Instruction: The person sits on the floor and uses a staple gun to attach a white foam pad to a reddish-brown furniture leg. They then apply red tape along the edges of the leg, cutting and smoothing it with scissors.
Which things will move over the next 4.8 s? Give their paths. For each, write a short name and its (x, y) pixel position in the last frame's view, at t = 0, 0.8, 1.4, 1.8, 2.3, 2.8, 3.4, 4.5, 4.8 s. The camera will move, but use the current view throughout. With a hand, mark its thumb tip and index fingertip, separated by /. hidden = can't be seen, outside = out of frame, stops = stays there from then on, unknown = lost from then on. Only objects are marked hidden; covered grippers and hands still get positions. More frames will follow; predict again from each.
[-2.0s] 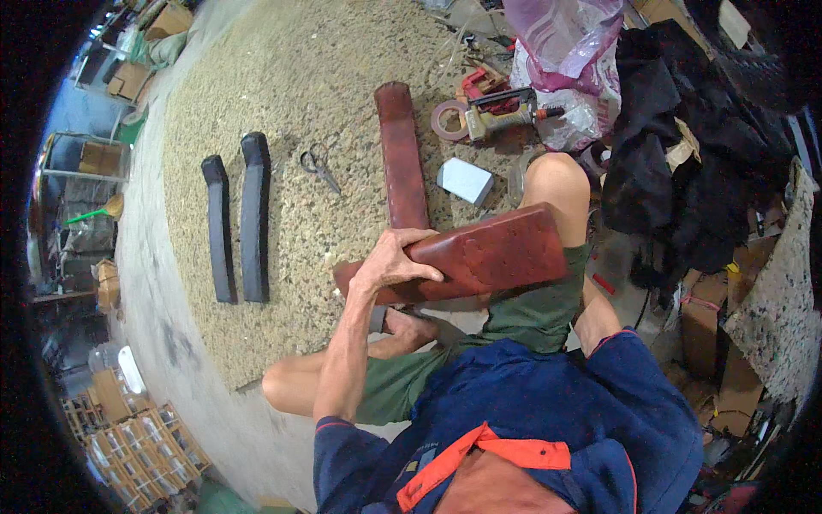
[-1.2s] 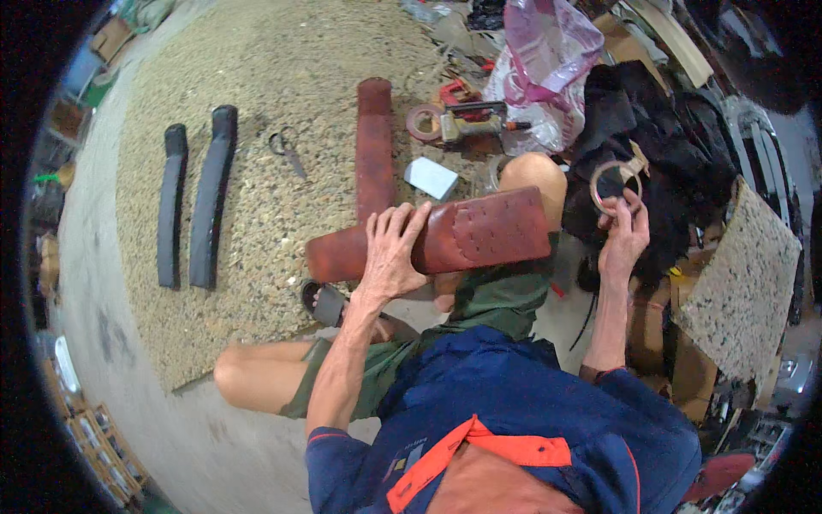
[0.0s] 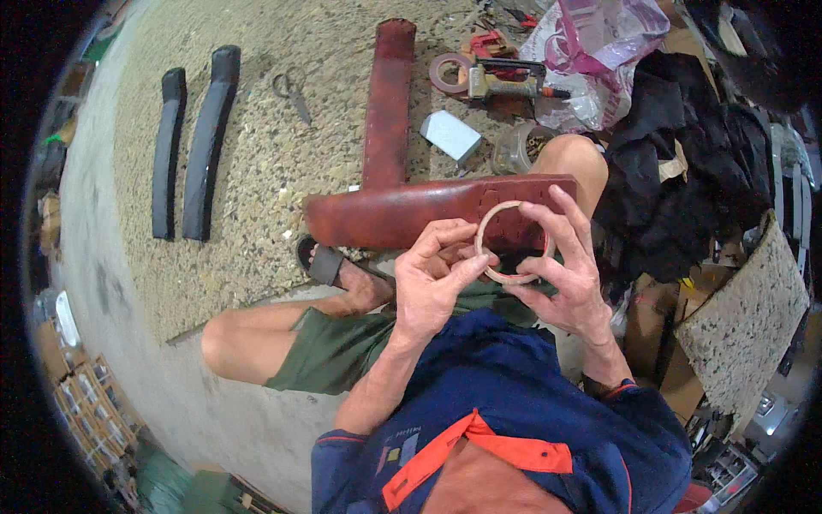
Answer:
thin red tape roll: (512, 242) (500, 243) (540, 261) (585, 250) (622, 257) (617, 227) (610, 208) (610, 203) (609, 196)
left hand: (481, 260)/(472, 224) (452, 260)/(447, 253) (432, 264)/(427, 259) (474, 278)/(467, 270) (530, 250)/(529, 246) (493, 226)/(493, 223) (479, 201)/(474, 202) (486, 197)/(479, 202) (482, 192)/(476, 199)
right hand: (513, 283)/(527, 257) (501, 290)/(522, 270) (535, 288)/(543, 263) (571, 270)/(567, 249) (642, 224)/(645, 208) (605, 233)/(612, 220) (596, 215)/(604, 200) (596, 206)/(606, 193) (595, 197)/(605, 188)

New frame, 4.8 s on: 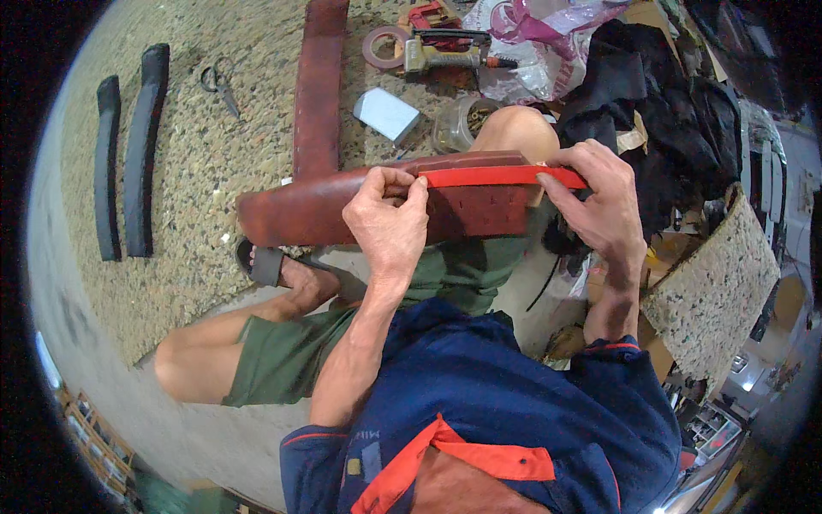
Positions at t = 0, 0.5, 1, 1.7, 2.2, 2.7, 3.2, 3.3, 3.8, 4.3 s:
black-handled scissors: (222, 89) (222, 89) (222, 89) (222, 89) (222, 89) (220, 88) (216, 89) (201, 88) (348, 248) (564, 335)
left hand: (417, 177)/(410, 186) (417, 178)/(411, 187) (510, 246)/(492, 168) (354, 189)/(327, 150) (252, 126)/(249, 109) (243, 126)/(233, 127) (236, 117)/(232, 125) (226, 113)/(228, 122) (262, 306)/(274, 307) (410, 386)/(386, 373)
right hand: (547, 177)/(559, 167) (543, 173)/(555, 163) (536, 170)/(547, 160) (461, 243)/(472, 168) (470, 248)/(474, 175) (468, 248)/(474, 174) (461, 246)/(465, 180) (450, 243)/(455, 176) (385, 285)/(360, 253) (486, 299)/(501, 276)

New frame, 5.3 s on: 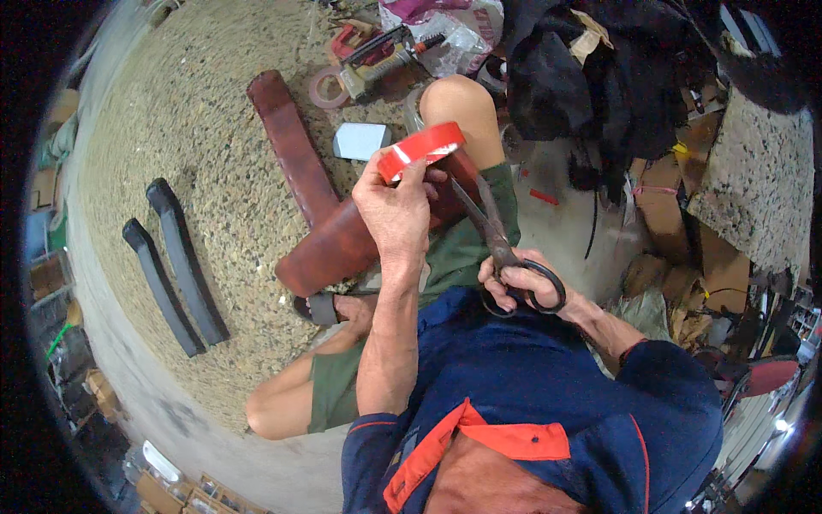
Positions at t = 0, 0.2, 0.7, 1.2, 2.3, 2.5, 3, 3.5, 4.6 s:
thin red tape roll: (421, 152) (411, 154) (394, 175) (391, 178) (372, 214) (361, 225) (352, 231) (408, 231) (466, 213)
black-handled scissors: (498, 244) (499, 237) (499, 215) (482, 203) (457, 209) (453, 234) (410, 139) (344, 217) (444, 219)
left hand: (420, 152)/(419, 143) (416, 151)/(414, 145) (402, 165)/(399, 157) (395, 171)/(393, 164) (378, 212)/(375, 208) (375, 222)/(371, 216) (366, 222)/(367, 215) (402, 236)/(392, 230) (410, 242)/(418, 241)
right hand: (504, 271)/(485, 279) (494, 258)/(476, 270) (486, 244)/(467, 256) (474, 229)/(461, 246) (497, 252)/(465, 254) (507, 275)/(477, 268) (438, 150)/(454, 114) (436, 219)/(431, 173) (492, 223)/(485, 186)

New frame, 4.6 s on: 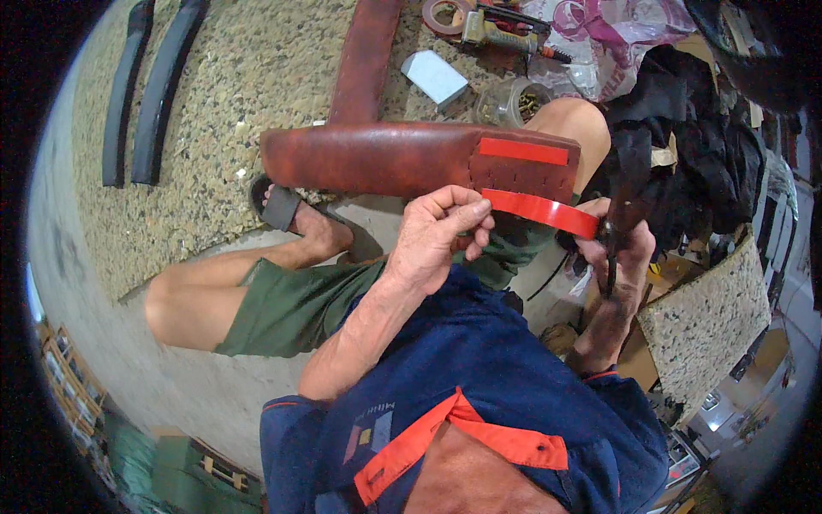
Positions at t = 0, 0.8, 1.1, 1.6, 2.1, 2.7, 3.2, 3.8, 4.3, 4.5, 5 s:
reddish-brown upholstered furniture leg: (417, 158) (417, 158) (417, 158) (417, 158) (417, 153) (411, 126) (390, 128) (459, 133) stops
thin red tape roll: (565, 218) (521, 175) (520, 176) (519, 176) (519, 173) (533, 125) (499, 120) (465, 81) (459, 86) stops
black-handled scissors: (614, 225) (549, 172) (550, 172) (549, 169) (549, 167) (561, 118) (520, 106) (501, 213) (490, 211) (485, 197) (484, 175)
left hand: (482, 204)/(485, 207) (476, 168)/(470, 175) (476, 166)/(470, 175) (466, 183)/(456, 185) (458, 202)/(489, 160) (459, 162)/(481, 95) (483, 112)/(470, 86) (453, 90)/(439, 93) (449, 88)/(439, 87) (446, 88)/(437, 87) (443, 89)/(443, 94)
right hand: (577, 240)/(585, 208) (544, 202)/(552, 164) (543, 200)/(552, 161) (546, 198)/(555, 159) (544, 196)/(553, 159) (557, 151)/(563, 106) (529, 137)/(529, 90) (495, 231)/(474, 225) (484, 224)/(463, 227) (479, 209)/(460, 217) (474, 180)/(463, 199)

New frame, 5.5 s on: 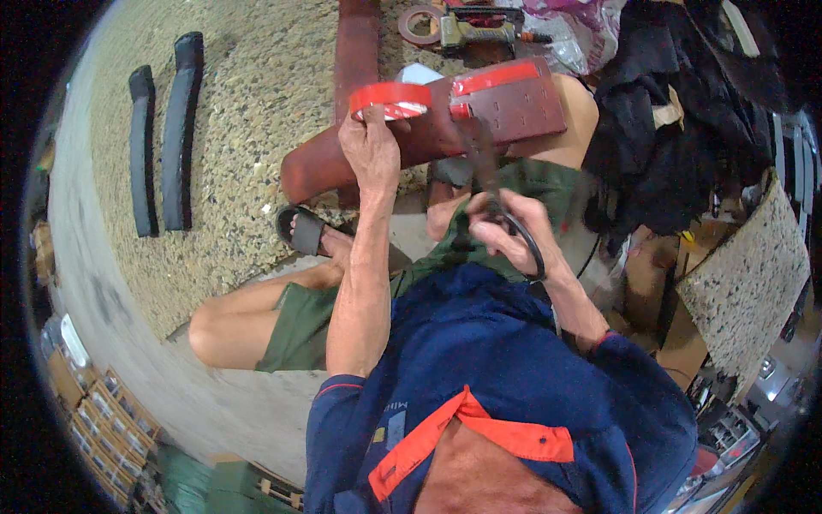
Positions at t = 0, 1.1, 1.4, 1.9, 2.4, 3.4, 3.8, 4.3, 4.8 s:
reddish-brown upholstered furniture leg: (421, 134) (390, 149) (409, 144) (421, 150) stops
thin red tape roll: (390, 102) (472, 155) (593, 112) (619, 113) (610, 119) (548, 157) (566, 173) (566, 197) (569, 200)
black-handled scissors: (489, 186) (512, 135) (675, 132) (687, 150) (672, 154) (615, 151) (633, 159) (641, 184) (649, 209)
left hand: (371, 94)/(395, 100) (458, 142)/(452, 128) (497, 190)/(471, 127) (468, 248)/(434, 170) (262, 485)/(247, 497) (490, 167)/(502, 163) (499, 172)/(504, 161) (523, 198)/(523, 187) (532, 234)/(529, 223)
right hand: (481, 215)/(478, 200) (493, 175)/(515, 138) (630, 138)/(637, 120) (656, 143)/(658, 126) (648, 149)/(644, 128) (585, 168)/(582, 144) (601, 183)/(602, 157) (607, 198)/(606, 180) (599, 190)/(611, 188)

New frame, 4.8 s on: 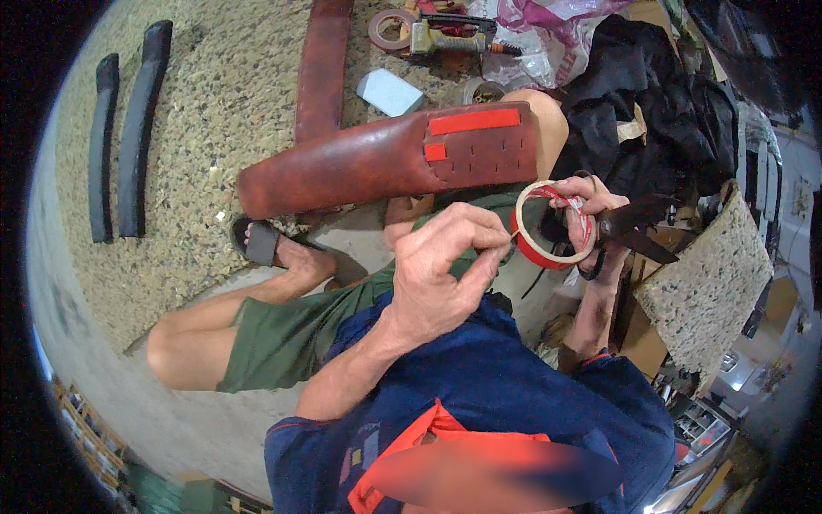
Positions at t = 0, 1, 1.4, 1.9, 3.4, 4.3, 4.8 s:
thin red tape roll: (554, 224) (512, 215) (445, 194) (235, 131) (216, 159) stops
black-handled scissors: (616, 225) (571, 207) (516, 189) (602, 185) hidden hidden hidden
left hand: (502, 250)/(501, 240) (436, 210)/(430, 191) (423, 215)/(416, 186) (234, 139)/(230, 138) (319, 106)/(316, 103) (397, 66)/(403, 36) (384, 55)/(387, 50)
right hand: (566, 205)/(580, 204) (539, 221)/(548, 200) (492, 215)/(496, 183) (581, 184)/(586, 173) (502, 230)/(508, 222) (511, 235)/(510, 225) (505, 229)/(510, 222)

